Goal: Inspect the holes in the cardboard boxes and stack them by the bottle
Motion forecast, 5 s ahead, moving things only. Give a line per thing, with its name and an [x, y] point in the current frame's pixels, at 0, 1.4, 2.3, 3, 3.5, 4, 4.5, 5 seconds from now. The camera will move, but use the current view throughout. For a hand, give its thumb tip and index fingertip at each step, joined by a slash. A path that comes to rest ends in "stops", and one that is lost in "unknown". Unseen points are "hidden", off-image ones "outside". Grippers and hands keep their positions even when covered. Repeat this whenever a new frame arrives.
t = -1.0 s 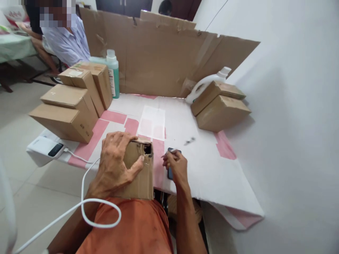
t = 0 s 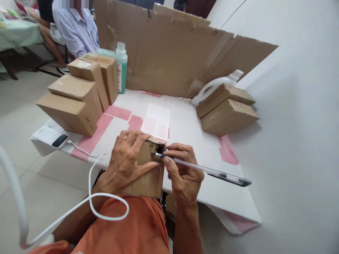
cardboard box with torn corner: [146, 171] [144, 171] [138, 166] [141, 167] [141, 148] [143, 145] [144, 144] [146, 123]
pen: [202, 169] [163, 152] stops
smartphone: hidden [174, 165] [166, 180] [180, 160] [175, 161] stops
left hand: [158, 160]/[151, 137] [154, 157]/[150, 136] [147, 153]/[151, 140] [149, 146]/[146, 132] [144, 128]/[141, 115] [126, 136]/[132, 132] [128, 157]/[127, 144] [126, 133]/[122, 119]
right hand: [166, 156]/[163, 155] [168, 165]/[174, 166] [174, 186]/[166, 168] [190, 155]/[179, 158] [178, 158]/[179, 158] [144, 162]/[144, 156] [168, 158]/[163, 144] [166, 131]/[162, 125]

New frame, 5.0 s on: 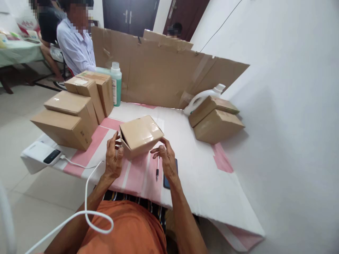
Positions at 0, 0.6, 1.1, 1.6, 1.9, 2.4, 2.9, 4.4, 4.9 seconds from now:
cardboard box with torn corner: [141, 136] [217, 145] [234, 148] [230, 142] stops
cardboard box with ringed hole: [61, 130] [61, 130] [61, 130] [61, 130] [61, 130] [63, 126] [137, 142] [146, 134] [133, 132]
left hand: [122, 147]/[118, 132] [202, 163]/[191, 142] [212, 152]/[203, 144] [152, 147]/[149, 140] [121, 135]/[105, 123] [55, 131]/[47, 131] [116, 142]/[113, 133] [139, 136]/[139, 123] [124, 133]/[119, 124]
right hand: [160, 144]/[157, 137] [208, 157]/[208, 157] [210, 153]/[224, 160] unknown

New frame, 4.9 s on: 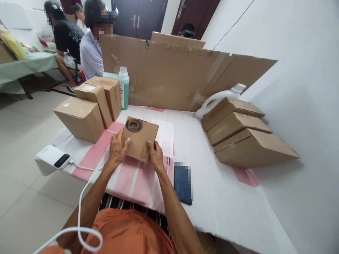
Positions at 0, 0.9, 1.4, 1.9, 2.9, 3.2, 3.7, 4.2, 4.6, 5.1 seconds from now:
cardboard box with ringed hole: [139, 139] [149, 170] [146, 182] [148, 183] [144, 183] [146, 181] [147, 183] stops
pen: [168, 167] [168, 167] [168, 167] [168, 167] [168, 167] [179, 167] [198, 168] [153, 166] [154, 165] [170, 157]
left hand: [130, 139]/[125, 130] [141, 167]/[134, 145] [136, 174]/[131, 156] [139, 173]/[136, 158] [141, 159]/[142, 150] [141, 161]/[140, 149] [140, 176]/[135, 153] stops
right hand: [148, 142]/[146, 142] [158, 186]/[162, 172] [170, 185]/[170, 184] [158, 164]/[159, 161] [146, 158]/[148, 158] [168, 162]/[166, 159] [182, 170]/[182, 173] [143, 162]/[142, 161] [143, 164]/[141, 164] [160, 154]/[162, 155]

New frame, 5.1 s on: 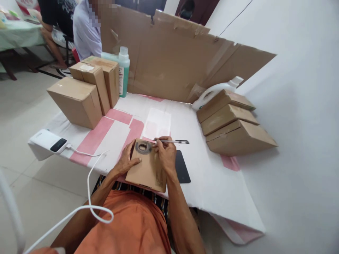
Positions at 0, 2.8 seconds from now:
smartphone: [181, 167] [186, 162]
right hand: [159, 139]/[161, 140] [191, 158]/[183, 161]

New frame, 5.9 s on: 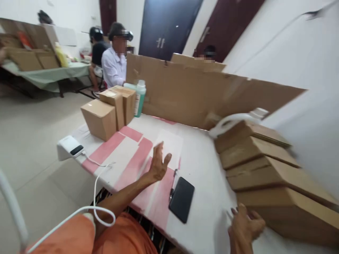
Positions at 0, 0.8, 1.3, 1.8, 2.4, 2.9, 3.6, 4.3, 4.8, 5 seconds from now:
cardboard box with blackened corner hole: [100, 119] [95, 119] [148, 148] [153, 155] [161, 165] [165, 207] [158, 206] [160, 196] [155, 194] [153, 194]
pen: [173, 185] [173, 185] [173, 185] [173, 185] [173, 185] [173, 185] [173, 185] [173, 185] [173, 185] [185, 187]
left hand: [169, 151]/[162, 141] [79, 112]/[81, 110] [133, 138]/[135, 133] [132, 156]/[138, 152] [145, 158]/[143, 144] unknown
right hand: [234, 191]/[239, 191] [101, 128]/[112, 121] [164, 149]/[156, 147] [164, 176]/[160, 166] [178, 177]/[190, 169] [181, 199]/[186, 176] [151, 173]/[157, 164] [167, 180]/[167, 179] unknown

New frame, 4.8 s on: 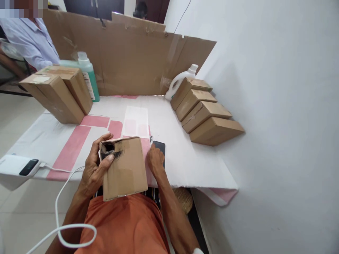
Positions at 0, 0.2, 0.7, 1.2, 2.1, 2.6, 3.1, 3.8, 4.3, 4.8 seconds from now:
cardboard box with blackened corner hole: [124, 168] [124, 168] [126, 166] [129, 168] [132, 167] [128, 166] [128, 167] [130, 167] hidden hidden
pen: [151, 141] [157, 149] [170, 142] [151, 145] [157, 152] [165, 119] [160, 130] [153, 144] hidden hidden
left hand: [112, 153]/[110, 136] [113, 153]/[110, 136] [114, 151]/[112, 134] [121, 157]/[116, 135] [129, 169]/[115, 134] [124, 165]/[111, 133] stops

